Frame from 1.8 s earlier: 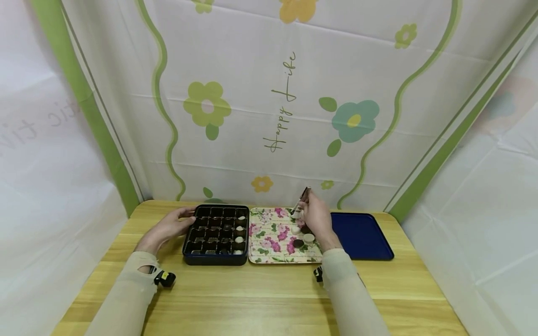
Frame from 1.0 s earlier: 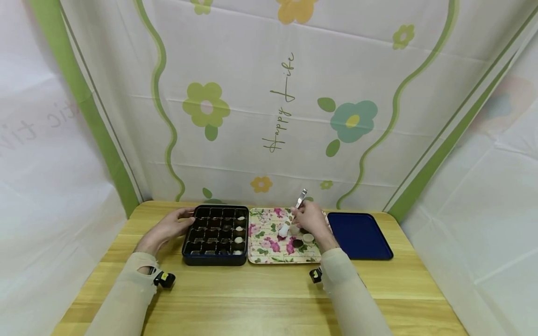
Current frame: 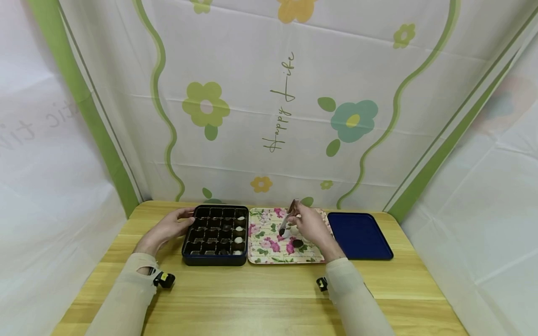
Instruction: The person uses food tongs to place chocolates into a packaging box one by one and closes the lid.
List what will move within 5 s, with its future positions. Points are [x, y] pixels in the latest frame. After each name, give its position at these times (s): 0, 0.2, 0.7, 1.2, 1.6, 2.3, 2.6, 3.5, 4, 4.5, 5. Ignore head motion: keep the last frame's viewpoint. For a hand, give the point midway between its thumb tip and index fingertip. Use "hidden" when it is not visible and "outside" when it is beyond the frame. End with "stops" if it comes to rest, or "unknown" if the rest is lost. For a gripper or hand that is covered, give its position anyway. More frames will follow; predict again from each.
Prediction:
metal food tongs: [288, 216] [288, 213] [287, 216] [283, 210] [273, 198] [243, 194] [239, 196] [261, 194] [287, 201] [303, 211] [303, 214]
dark chocolate: [282, 231] [282, 232] [281, 231] [275, 224] [262, 213] [232, 213] [228, 222] stops
right hand: [288, 218] [287, 214] [286, 219] [282, 212] [271, 199] [241, 195] [237, 198] [259, 197] [285, 203] [302, 215] [302, 219]

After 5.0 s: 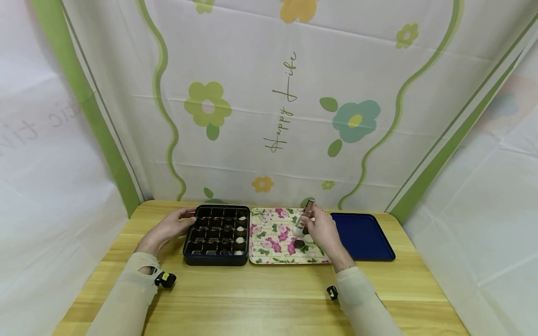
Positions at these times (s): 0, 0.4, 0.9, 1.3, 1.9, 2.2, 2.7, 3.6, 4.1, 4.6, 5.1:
metal food tongs: [304, 215] [304, 214] [286, 209] [254, 213] [218, 225] [214, 230] [216, 229] [279, 212] [311, 215] [317, 224] [316, 223]
white chocolate: [298, 231] [296, 231] [277, 224] [247, 227] [215, 241] [211, 246] [210, 253] stops
right hand: [304, 219] [302, 218] [283, 212] [252, 217] [217, 231] [213, 236] [214, 235] [275, 217] [311, 221] [318, 229] [317, 225]

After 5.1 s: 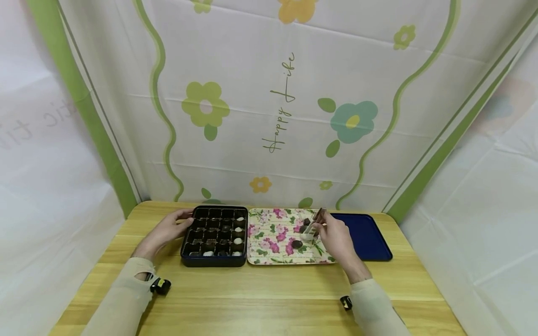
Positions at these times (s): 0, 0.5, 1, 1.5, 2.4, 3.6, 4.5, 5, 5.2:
metal food tongs: [314, 223] [297, 218] [295, 218] [284, 226] [252, 213] [215, 221] [272, 205] [309, 197] [315, 198]
white chocolate: [308, 237] [282, 241] [280, 239] [278, 241] [241, 227] [211, 238] stops
right hand: [315, 226] [299, 218] [294, 218] [283, 230] [250, 216] [212, 225] [270, 205] [309, 197] [314, 198]

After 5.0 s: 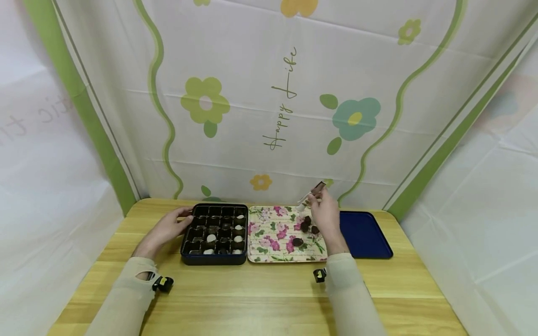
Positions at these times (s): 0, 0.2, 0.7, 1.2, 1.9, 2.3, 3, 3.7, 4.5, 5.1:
metal food tongs: [310, 195] [316, 196] [315, 198] [305, 200] [298, 200] [276, 199] [237, 201] [217, 209] [238, 203] [287, 195]
white chocolate: [304, 213] [304, 213] [303, 211] [296, 213] [287, 215] [266, 214] [232, 214] [213, 224] stops
right hand: [310, 195] [315, 196] [314, 197] [305, 198] [298, 202] [276, 198] [235, 202] [216, 212] [235, 204] [285, 198]

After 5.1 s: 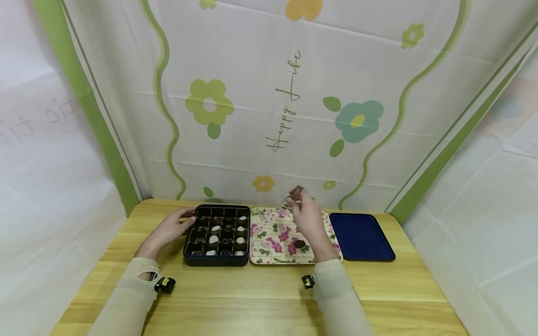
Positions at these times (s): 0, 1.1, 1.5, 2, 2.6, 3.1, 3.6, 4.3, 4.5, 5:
metal food tongs: [289, 197] [324, 208] [327, 204] [306, 210] [305, 211] [297, 215] [288, 209] [247, 198] [236, 199] [220, 200]
white chocolate: hidden [318, 222] [316, 219] [292, 227] [291, 229] [291, 231] [282, 224] [240, 213] [232, 211] [218, 212]
right hand: [288, 200] [326, 209] [328, 203] [307, 208] [305, 208] [296, 218] [290, 210] [246, 200] [235, 200] [219, 201]

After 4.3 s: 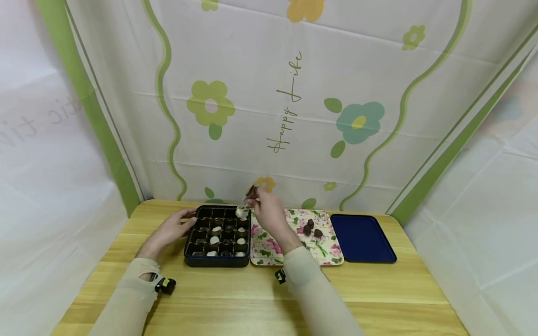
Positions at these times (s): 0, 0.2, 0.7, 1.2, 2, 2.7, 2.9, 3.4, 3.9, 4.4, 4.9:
metal food tongs: [248, 199] [237, 200] [221, 201] [220, 202] [271, 199] [300, 215] [305, 224] [306, 231] stops
white chocolate: [241, 214] [233, 212] [219, 213] stops
right hand: [247, 201] [236, 200] [220, 201] [218, 203] [268, 200] [300, 220] [306, 230] [307, 239] [310, 231] [311, 226] [308, 230]

